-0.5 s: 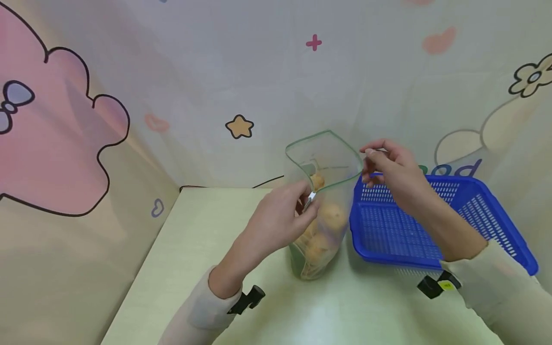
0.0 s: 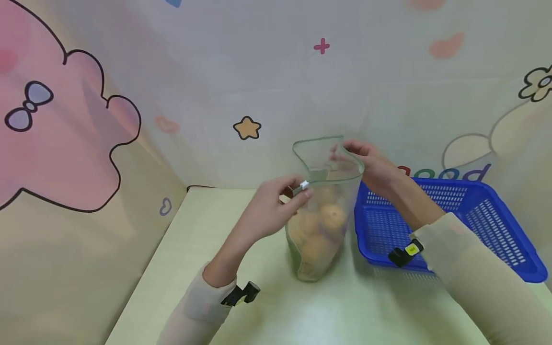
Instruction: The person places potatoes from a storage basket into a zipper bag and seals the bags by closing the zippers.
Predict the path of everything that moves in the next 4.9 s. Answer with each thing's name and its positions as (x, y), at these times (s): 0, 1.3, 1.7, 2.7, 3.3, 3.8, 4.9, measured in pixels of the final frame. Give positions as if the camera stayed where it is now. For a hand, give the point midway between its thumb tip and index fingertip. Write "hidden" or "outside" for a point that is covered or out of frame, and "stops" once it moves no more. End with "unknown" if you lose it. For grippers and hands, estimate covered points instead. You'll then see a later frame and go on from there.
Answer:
clear zipper bag of potatoes: (321, 215) (310, 217) (309, 220) (315, 225) (307, 226) (309, 225) (288, 237)
left hand: (309, 193) (264, 163) (262, 168) (252, 162) (250, 164) (277, 197) (267, 224)
right hand: (334, 153) (272, 173) (273, 175) (361, 196) (368, 199) (341, 232) (317, 227)

